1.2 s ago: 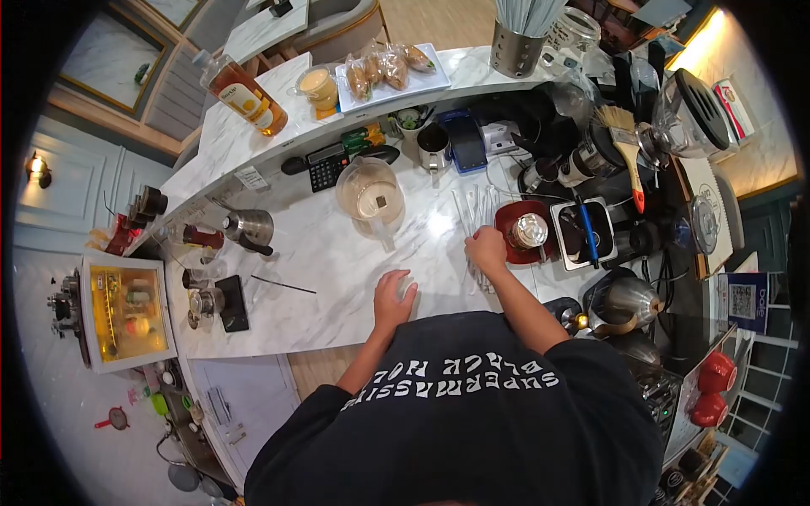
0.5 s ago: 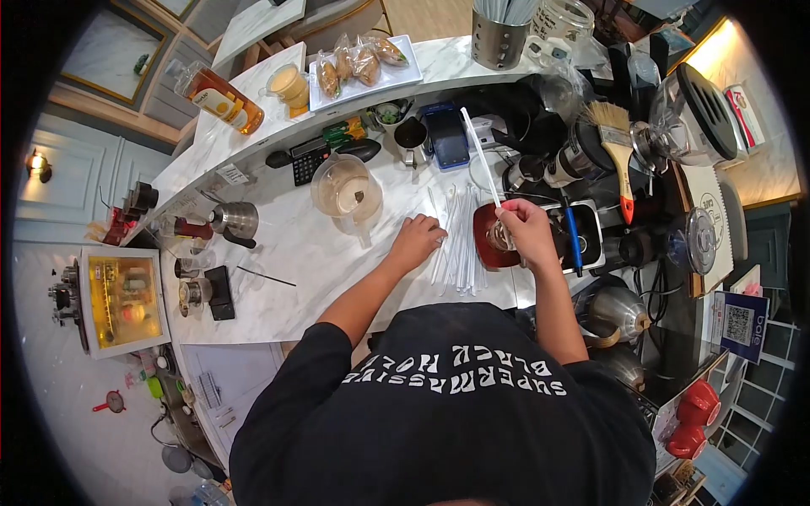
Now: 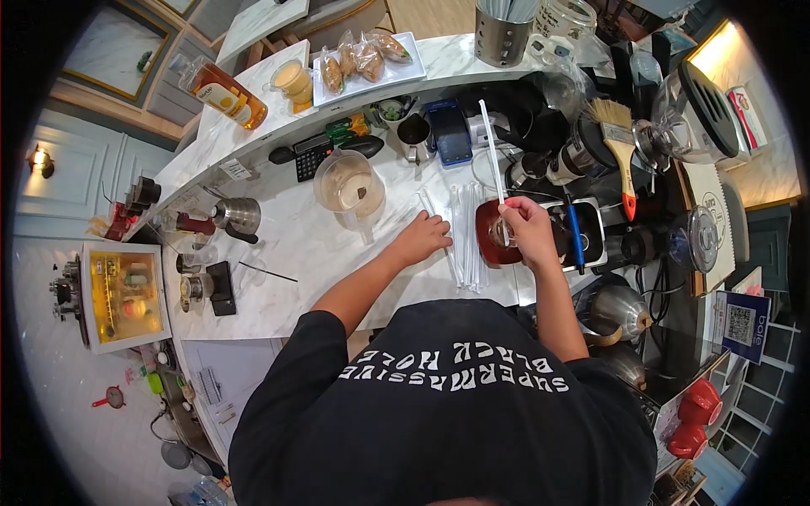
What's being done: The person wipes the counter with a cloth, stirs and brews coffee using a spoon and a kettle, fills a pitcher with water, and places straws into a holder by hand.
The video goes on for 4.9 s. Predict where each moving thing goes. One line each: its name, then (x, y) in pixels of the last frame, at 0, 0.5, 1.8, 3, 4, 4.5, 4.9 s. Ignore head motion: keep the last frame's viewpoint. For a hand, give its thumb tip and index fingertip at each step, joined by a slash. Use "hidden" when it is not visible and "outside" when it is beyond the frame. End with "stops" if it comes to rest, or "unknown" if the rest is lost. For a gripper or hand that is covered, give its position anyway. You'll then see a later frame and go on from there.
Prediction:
white wrapped straw: (494, 164) (577, 100) outside hidden hidden hidden hidden
white wrapped straw: (439, 231) (426, 140) outside hidden hidden hidden hidden
white wrapped straw: hidden (442, 237) (442, 237) (437, 233) (454, 223) (500, 209) (539, 163)
left hand: (440, 244)/(445, 245) (440, 151)/(433, 145) outside (405, 244)/(398, 235) (424, 251)/(426, 242) (432, 256)/(439, 257) (430, 260)/(433, 263)
right hand: (500, 207)/(499, 207) (539, 135)/(538, 136) (520, 5)/(529, 19) (440, 237)/(449, 231) (456, 217)/(456, 208) (499, 196)/(491, 190) (530, 170)/(525, 163)

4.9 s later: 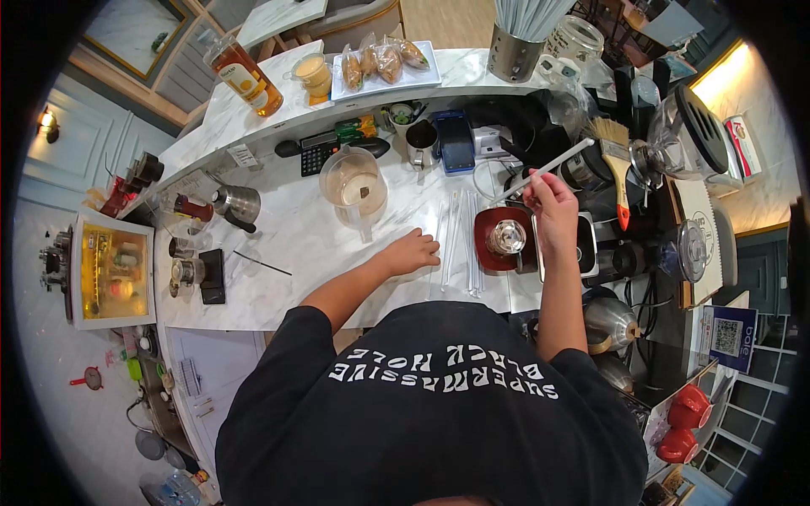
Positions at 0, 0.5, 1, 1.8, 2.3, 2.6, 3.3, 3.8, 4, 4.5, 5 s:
white wrapped straw: (542, 171) (587, 122) outside hidden hidden hidden hidden hidden hidden hidden hidden
white wrapped straw: (442, 247) (442, 233) outside outside hidden hidden hidden hidden hidden hidden hidden
left hand: (427, 262)/(430, 265) (434, 211)/(435, 208) outside outside outside outside outside outside outside (424, 217)/(414, 203) (412, 253)/(408, 244)
right hand: (533, 177)/(528, 171) (578, 122)/(573, 118) outside (539, 27)/(546, 27) (570, 4)/outside outside outside outside (573, 5)/outside (488, 193)/(489, 183) (448, 243)/(452, 232)

